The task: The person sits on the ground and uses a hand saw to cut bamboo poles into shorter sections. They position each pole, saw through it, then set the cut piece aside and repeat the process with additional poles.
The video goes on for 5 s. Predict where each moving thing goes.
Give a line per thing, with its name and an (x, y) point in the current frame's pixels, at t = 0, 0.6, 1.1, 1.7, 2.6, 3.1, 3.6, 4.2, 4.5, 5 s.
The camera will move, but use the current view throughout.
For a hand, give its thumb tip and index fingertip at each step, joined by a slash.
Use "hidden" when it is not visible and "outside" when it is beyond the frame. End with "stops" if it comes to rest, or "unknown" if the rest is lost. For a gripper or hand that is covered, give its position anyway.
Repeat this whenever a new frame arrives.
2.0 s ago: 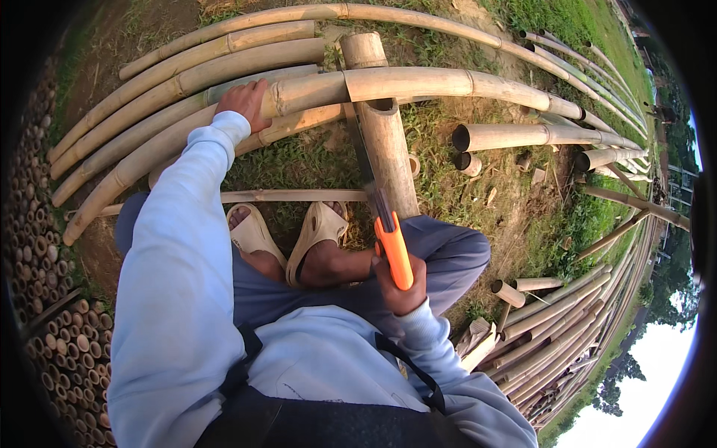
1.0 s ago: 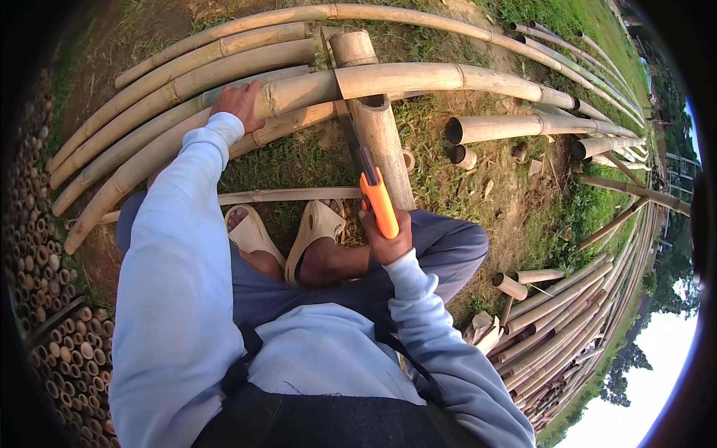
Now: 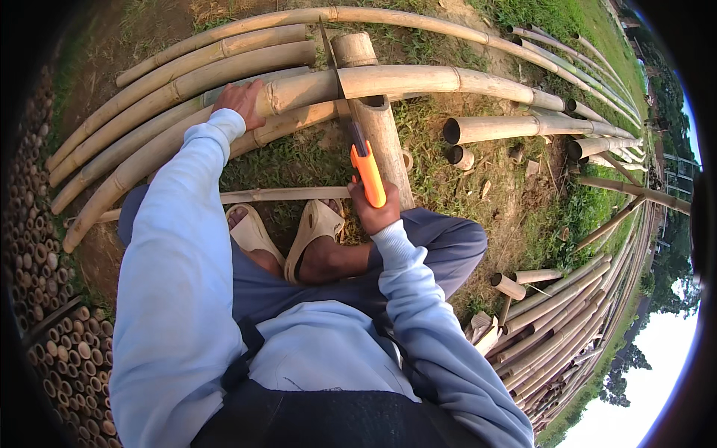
orange-handled hand saw: (355, 132) (342, 107) (350, 127) (349, 102) (404, 149) (364, 136) (345, 123) (355, 118) (353, 120) (357, 137)
greenish bamboo section: (188, 131) (186, 128) (190, 134) (189, 141) (187, 132) (184, 141) (184, 143) (172, 159) (171, 161) (185, 151)
left hand: (260, 120)/(257, 86) (257, 121)/(253, 86) (254, 125)/(252, 90) (257, 131)/(253, 96) (259, 125)/(251, 81) (259, 127)/(254, 93) (259, 126)/(256, 93) (249, 147)/(254, 116) (248, 143)/(252, 102) (254, 143)/(249, 106)
right hand: (351, 187)/(357, 195) (334, 167)/(342, 178) (343, 180)/(349, 185) (349, 161)/(353, 163) (400, 230)/(404, 233) (364, 213)/(370, 216) (343, 179)/(350, 183) (360, 178)/(366, 176) (362, 173)/(366, 171) (366, 193)/(369, 192)

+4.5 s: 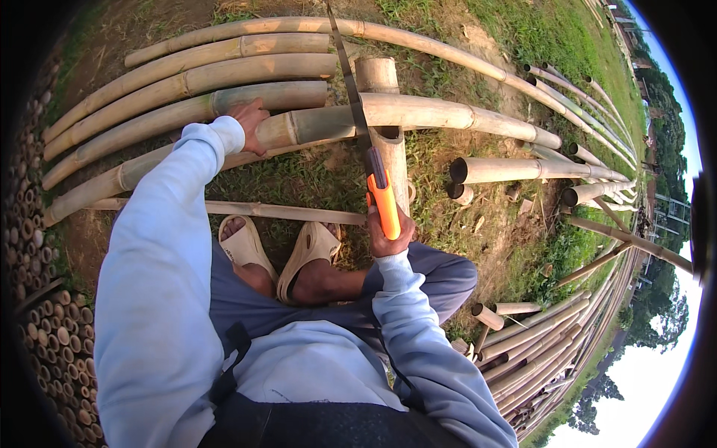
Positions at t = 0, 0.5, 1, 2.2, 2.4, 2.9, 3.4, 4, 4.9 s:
orange-handled hand saw: (371, 151) (371, 169) (381, 228) (371, 176) (363, 147) (372, 184) (367, 153) (487, 310) hidden
greenish bamboo section: (174, 157) (188, 147) (188, 144) (185, 144) (185, 145) (188, 145) (183, 141) (186, 126) (186, 126)
thin flat bamboo strip: (230, 207) (230, 207) (230, 207) (230, 207) (230, 207) (230, 207) (230, 207) (230, 207) (176, 221)
left hand: (256, 152)/(266, 108) (262, 152)/(263, 112) (263, 149)/(264, 113) (263, 147)/(266, 110) (263, 153)/(265, 117) (261, 146)/(265, 111) (262, 142)/(265, 106) (296, 186)/(298, 177) (269, 193)/(270, 182)
right hand: (371, 207)/(375, 205) (371, 226)/(374, 225) (385, 277)/(388, 274) (370, 231)/(375, 222) (367, 203)/(369, 199) (370, 235)/(375, 223) (366, 210)/(371, 210) (468, 319)/(478, 317) (362, 226)/(365, 193)

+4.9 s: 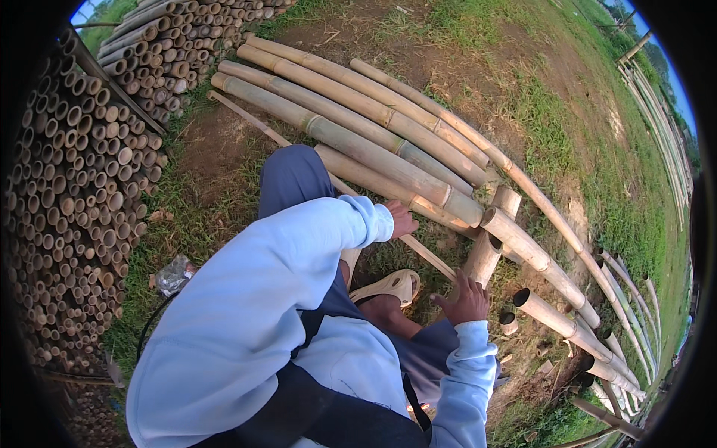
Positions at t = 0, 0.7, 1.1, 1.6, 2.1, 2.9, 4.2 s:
greenish bamboo section: (350, 143) (350, 143) (350, 143) (350, 143) (350, 143) (350, 143) (365, 147)
thin flat bamboo strip: (342, 187) (337, 139) (347, 130) (368, 144) (376, 138) (375, 133) (361, 218)
left hand: (397, 231)/(403, 225) (394, 193)/(396, 181) (407, 178)/(411, 162) (409, 175)/(416, 159) (403, 166)/(411, 150) (398, 157)/(406, 141) (336, 126)/(336, 143)
right hand: (448, 291)/(465, 271) (446, 234)/(462, 224) (463, 211)/(475, 198) (517, 196)/(521, 189) (534, 241)/(537, 233) (525, 251)/(527, 243) (453, 185)/(457, 161)

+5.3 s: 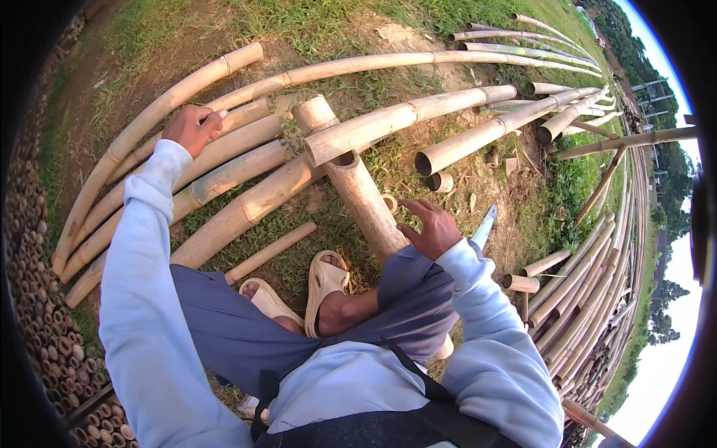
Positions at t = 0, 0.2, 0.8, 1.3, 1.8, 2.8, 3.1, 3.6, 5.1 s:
pale thick bamboo section: (412, 112) (412, 112) (430, 108) (278, 167) (233, 196) (252, 180) (252, 180) (252, 180) (541, 242)
thin flat bamboo strip: (252, 263) (252, 263) (252, 263) (252, 263) (252, 263) (251, 209) (282, 181) (302, 157) (441, 302)
left hand: (222, 117)/(214, 126) (327, 131)/(315, 117) (327, 154)/(320, 122) (138, 264)/(130, 222) (146, 280)/(126, 268) (168, 255)/(181, 247) (192, 225)/(215, 221) (187, 225)/(197, 220) (184, 195)/(190, 190)
right hand: (403, 227)/(404, 200) (444, 250)/(458, 224) (443, 256)/(457, 233) (440, 255)/(453, 230) (352, 238)/(345, 220) (401, 149)/(390, 132) (442, 112)/(437, 103) (434, 114)/(428, 99) (583, 277)/(600, 258)

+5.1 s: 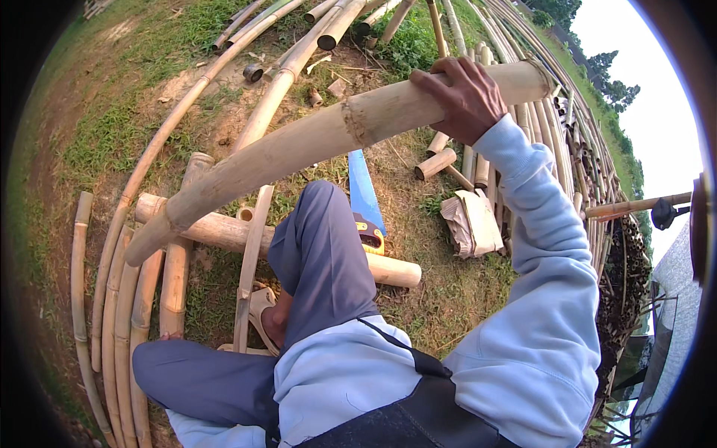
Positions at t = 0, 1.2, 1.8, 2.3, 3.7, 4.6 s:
thin flat bamboo strip: (249, 269) (249, 269) (222, 361) (206, 289) stops
long slender bamboo pole: (179, 112) (179, 112) (179, 112) (179, 112) (203, 86) (193, 141)
left hand: (138, 333)/(140, 326) (206, 380)/(212, 383) (254, 389)/(255, 391) (224, 397)/(222, 398) (126, 235)/(114, 223) (145, 320)/(125, 300)
right hand: (427, 110)/(410, 77) (317, 223)/(341, 188) (274, 257)/(248, 231) (246, 246)/(224, 239) (186, 235)/(186, 195) (211, 263)/(197, 248)

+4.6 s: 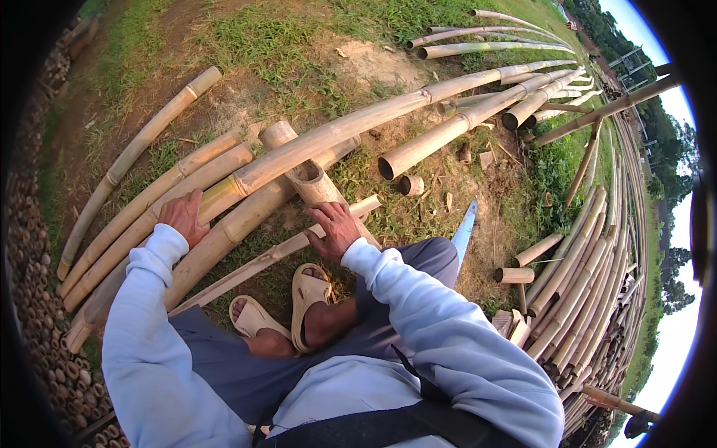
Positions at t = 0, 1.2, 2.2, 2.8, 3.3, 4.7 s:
thin flat bamboo strip: (274, 255) (238, 259) (260, 251) stops
long slender bamboo pole: (364, 118) (194, 214) (375, 96) (328, 119) (314, 125) (335, 120)
left hand: (201, 225)/(196, 193) (130, 271)/(110, 246) (232, 183)/(220, 166) (222, 156)/(205, 124) (165, 227)/(149, 197) (218, 189)/(205, 170)
right hand: (310, 232)/(309, 211) (297, 235)/(283, 218) (436, 287)/(445, 282) (349, 253)/(348, 240) (309, 279)/(310, 269) (528, 274)/(530, 271)

